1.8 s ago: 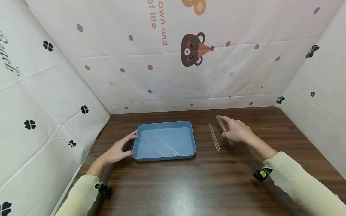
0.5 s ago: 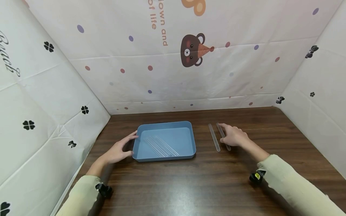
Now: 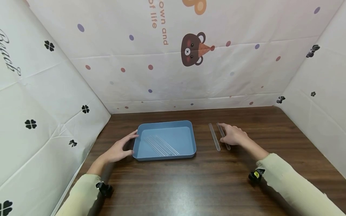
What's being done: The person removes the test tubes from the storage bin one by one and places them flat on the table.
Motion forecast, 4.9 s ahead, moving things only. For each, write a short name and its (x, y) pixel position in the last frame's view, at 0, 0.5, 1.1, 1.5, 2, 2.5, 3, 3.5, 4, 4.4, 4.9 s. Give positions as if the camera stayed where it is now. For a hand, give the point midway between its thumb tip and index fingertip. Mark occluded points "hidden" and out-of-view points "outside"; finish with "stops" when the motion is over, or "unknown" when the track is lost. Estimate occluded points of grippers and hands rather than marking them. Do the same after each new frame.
right hand: (222, 133) (222, 133) (222, 133) (222, 133) (223, 132) (223, 129) (219, 129) (214, 127) (210, 126) (205, 126) (197, 126)

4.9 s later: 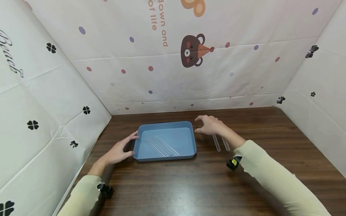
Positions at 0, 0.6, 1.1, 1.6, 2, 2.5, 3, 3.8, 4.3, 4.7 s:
right hand: (197, 126) (185, 129) (176, 132) (171, 135) (168, 139) (165, 143) stops

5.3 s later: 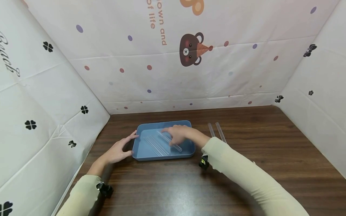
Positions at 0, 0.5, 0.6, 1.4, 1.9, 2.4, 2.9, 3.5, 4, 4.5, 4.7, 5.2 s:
clear glass test tube: (170, 141) (172, 140) (173, 140) (180, 139) (187, 137) (196, 135) (206, 132) (219, 130) (229, 129) (233, 130) (234, 132) (234, 134)
right hand: (165, 139) (167, 138) (168, 138) (177, 137) (184, 135) (193, 133) (204, 129) (217, 127) (227, 125) (233, 127) (233, 128) (233, 130)

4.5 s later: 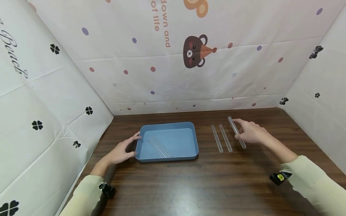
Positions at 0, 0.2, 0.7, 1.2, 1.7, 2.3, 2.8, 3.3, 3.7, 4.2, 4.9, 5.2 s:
right hand: (236, 129) (237, 130) (237, 133) (236, 134) (235, 134) (235, 134) (236, 133) (236, 132) (236, 132) (236, 128) (226, 125) (221, 125)

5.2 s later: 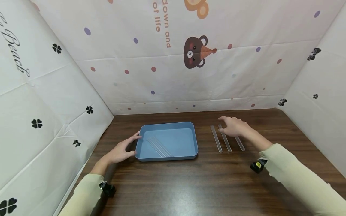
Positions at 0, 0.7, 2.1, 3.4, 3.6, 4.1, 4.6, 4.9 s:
right hand: (221, 125) (208, 125) (182, 128) (166, 136) (164, 138) (160, 142) (161, 144) (161, 145)

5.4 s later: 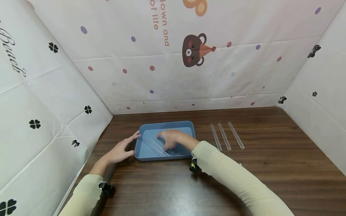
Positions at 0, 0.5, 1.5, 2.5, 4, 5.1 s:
clear glass test tube: (163, 145) (163, 145) (167, 142) (173, 139) (195, 134) (215, 132)
right hand: (160, 145) (160, 145) (162, 139) (168, 138) (193, 133) (214, 130)

